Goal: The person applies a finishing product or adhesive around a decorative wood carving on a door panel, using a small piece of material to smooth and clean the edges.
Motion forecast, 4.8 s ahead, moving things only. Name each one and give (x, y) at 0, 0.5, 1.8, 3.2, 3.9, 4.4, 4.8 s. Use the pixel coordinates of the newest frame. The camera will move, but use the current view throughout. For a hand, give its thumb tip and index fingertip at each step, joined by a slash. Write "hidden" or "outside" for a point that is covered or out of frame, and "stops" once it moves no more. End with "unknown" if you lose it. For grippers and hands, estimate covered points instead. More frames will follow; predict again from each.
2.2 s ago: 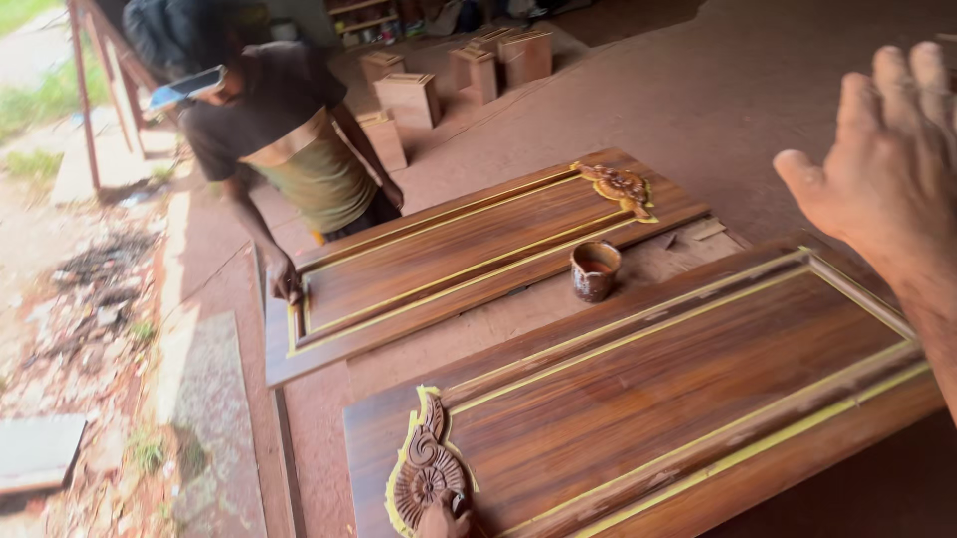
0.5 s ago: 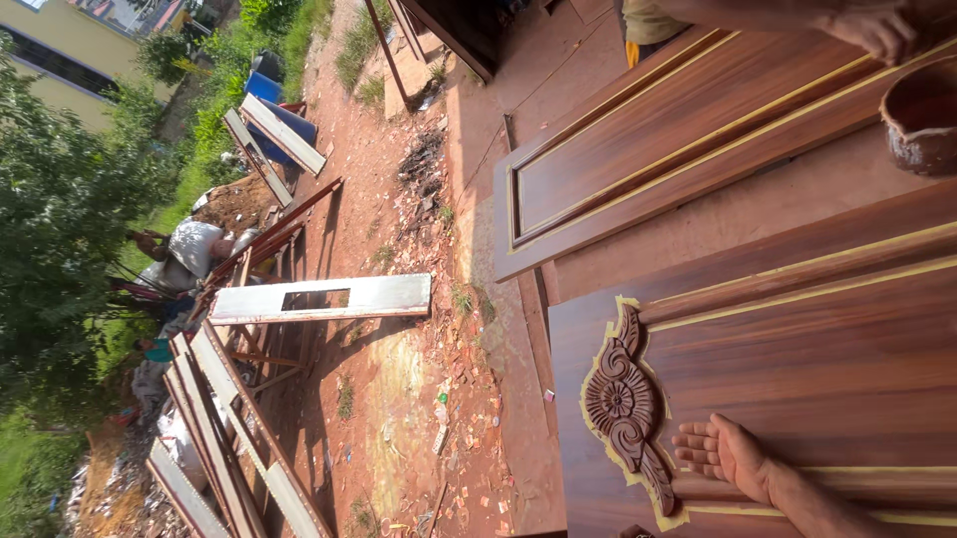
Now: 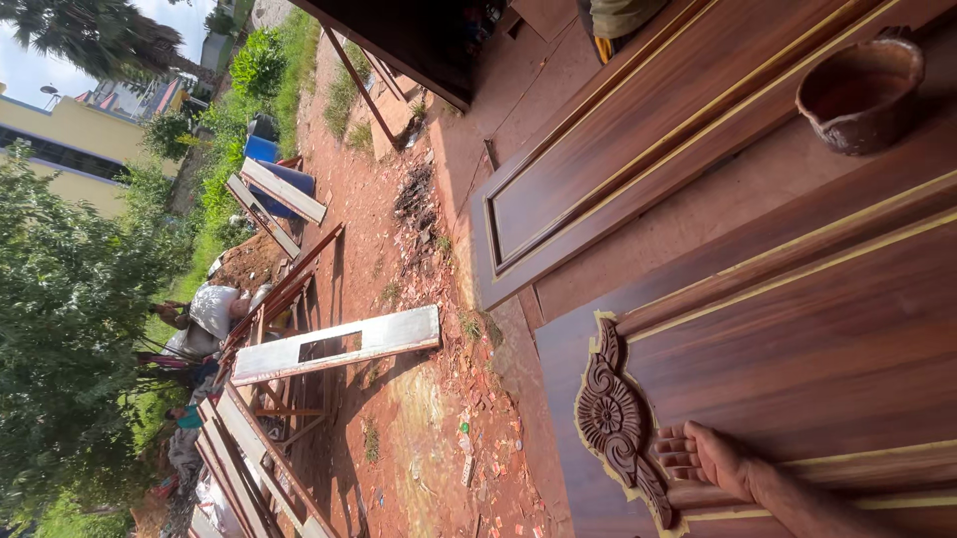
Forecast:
small folded sandpaper piece: hidden hidden (534, 507) (557, 529) (568, 517) (576, 509) (562, 490)
right hand: (688, 419)/(663, 433) (737, 442)/(722, 447) (789, 500)/(801, 506) (755, 431)/(749, 398) (767, 435)/(756, 398) stops

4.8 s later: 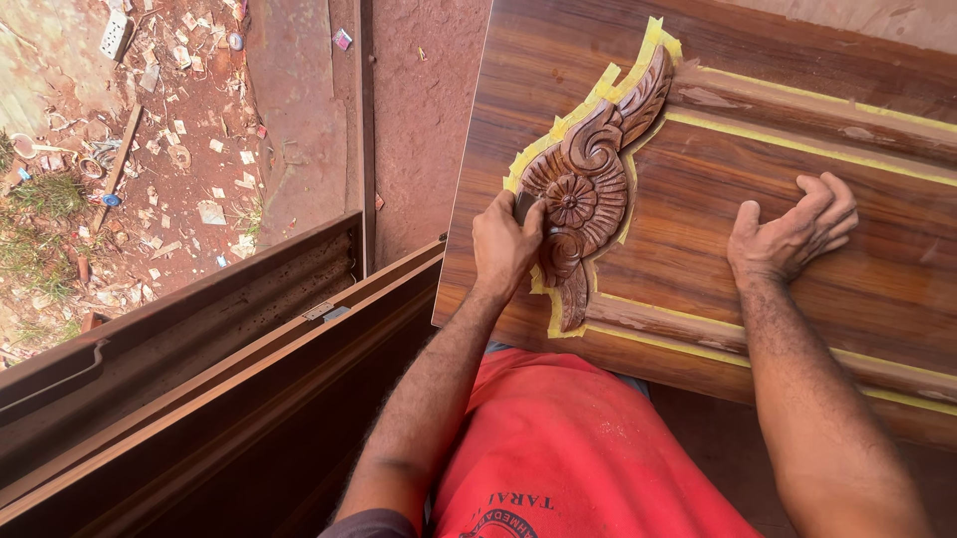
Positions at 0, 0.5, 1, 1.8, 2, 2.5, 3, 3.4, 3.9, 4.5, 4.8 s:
small folded sandpaper piece: (525, 206) (530, 193) (535, 179) (516, 271) (516, 266) (534, 267) (547, 265) (558, 264) (571, 261) (547, 265) (546, 263)
left hand: (541, 204)/(527, 214) (545, 190)/(529, 194) (549, 184)/(537, 186) (518, 268)/(527, 266) (528, 264)/(528, 259) (547, 256)/(539, 259) (562, 225)/(572, 205) (571, 236)/(575, 219) (574, 273)/(568, 271) (567, 248)/(544, 276) (567, 244)/(545, 264)
right hand: (761, 216)/(799, 184) (760, 214)/(798, 185) (762, 213)/(800, 181) (756, 207)/(800, 180) (760, 210)/(800, 180) (761, 210)/(805, 182) (757, 202)/(800, 175) stops

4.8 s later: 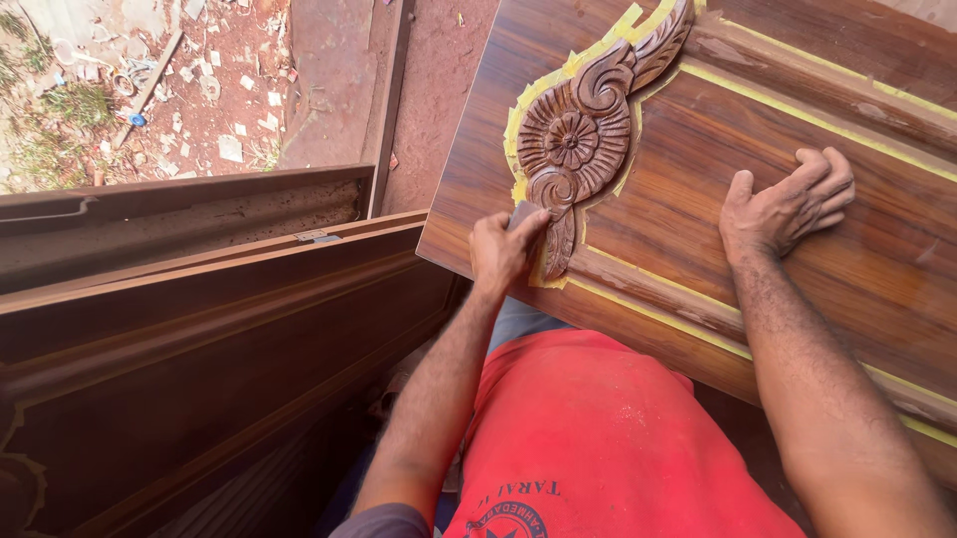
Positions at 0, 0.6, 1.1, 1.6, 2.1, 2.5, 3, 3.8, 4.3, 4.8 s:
small folded sandpaper piece: (525, 215) (528, 217) (532, 206) (526, 204) (540, 163) (545, 205) (558, 160) (534, 291) (512, 261) (542, 210)
left hand: (548, 196)/(525, 219) (549, 204)/(520, 218) (549, 211)/(523, 221) (545, 193)/(524, 219) (560, 173)/(538, 192) (571, 188)/(542, 203) (577, 187)/(542, 201) (546, 308)/(546, 297) (507, 272)/(499, 279) (465, 203)/(467, 207)
right hand: (753, 185)/(800, 157) (752, 189)/(798, 159) (756, 188)/(803, 156) (758, 185)/(803, 155) (755, 188)/(805, 158) (754, 183)/(804, 158) (753, 183)/(805, 160) (529, 307)/(544, 278) (520, 276)/(519, 260) (539, 216)/(544, 213)

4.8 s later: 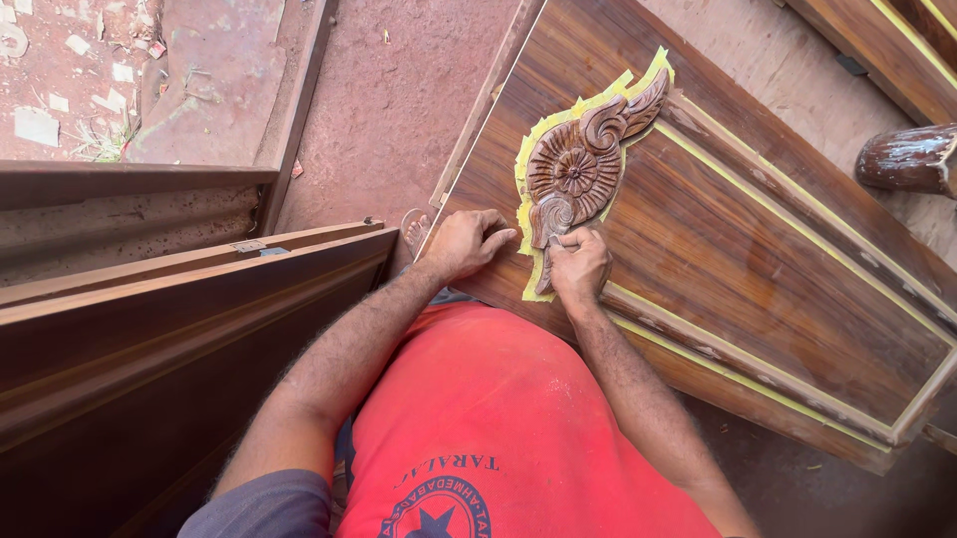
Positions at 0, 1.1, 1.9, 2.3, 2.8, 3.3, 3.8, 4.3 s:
small folded sandpaper piece: (559, 244) (571, 243) (569, 244) (562, 233) (573, 195) (566, 210) (550, 188) (540, 197)
right hand: (555, 247)/(561, 246) (565, 239)/(572, 238) (563, 250)/(573, 242) (564, 235)/(571, 230) (569, 205)/(573, 199) (557, 217)/(561, 212) (538, 218)/(558, 214) (529, 227)/(547, 217)

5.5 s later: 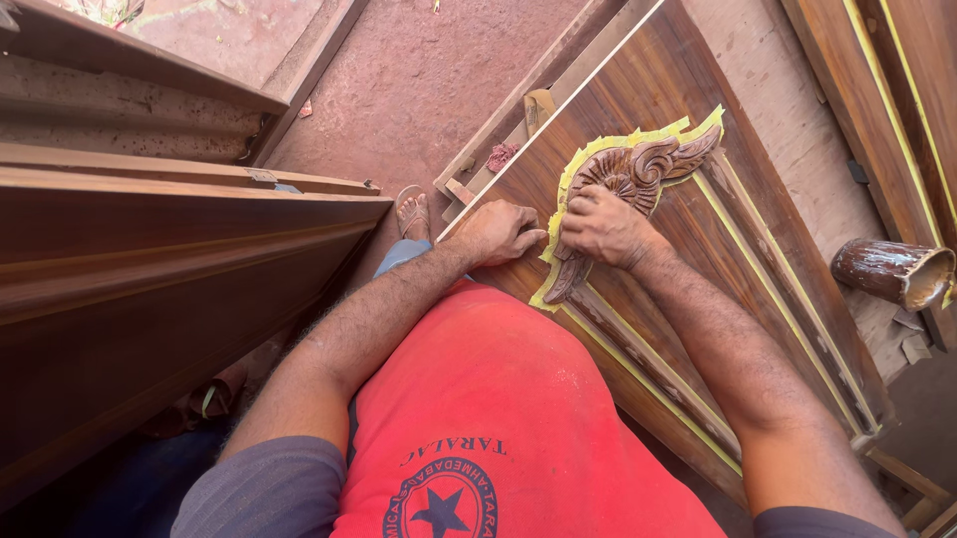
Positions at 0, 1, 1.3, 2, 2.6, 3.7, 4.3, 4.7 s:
small folded sandpaper piece: (573, 196) (547, 230) (594, 232) (624, 228) (624, 226) (657, 261) (668, 284) (665, 293)
left hand: (544, 236)/(530, 231) (559, 236)/(552, 235) (594, 243)/(599, 221) (631, 244)/(624, 222) (631, 242)/(623, 213) (655, 274)/(649, 275) (669, 286)/(664, 271) (677, 282)/(674, 288)
right hand: (569, 244)/(566, 241) (582, 300)/(597, 267) (658, 332)/(666, 328) (651, 325)/(651, 329) (649, 328)/(650, 332) (644, 309)/(651, 320) (656, 297)/(675, 286) (669, 300)/(681, 287)

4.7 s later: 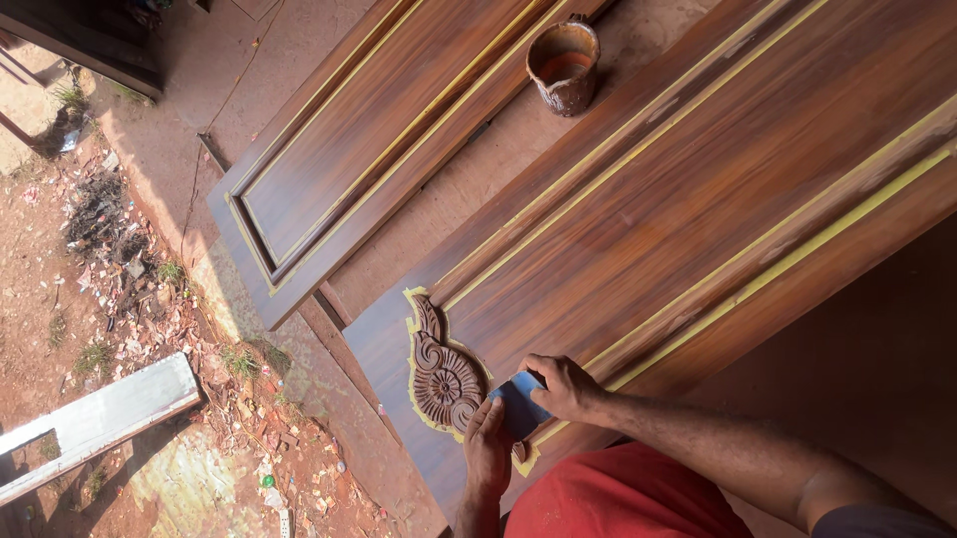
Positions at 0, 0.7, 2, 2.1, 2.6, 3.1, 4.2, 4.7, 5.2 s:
small folded sandpaper piece: (519, 405) (526, 415) (483, 394) (478, 383) (477, 378) (475, 372) (508, 390) (464, 367) hidden
left hand: (502, 401)/(517, 393) (539, 437)/(521, 387) (492, 400)/(488, 388) (493, 397)/(493, 384) (510, 382)/(535, 373) (493, 381)/(492, 364) (529, 403)/(526, 396) (481, 379)/(480, 369) (515, 413)/(523, 408)
right hand: (534, 393)/(526, 376) (538, 391)/(524, 375) (645, 323)/(649, 330) (646, 323)/(650, 331) (635, 310)/(646, 310) (628, 307)/(638, 307) (656, 327)/(658, 333) stops

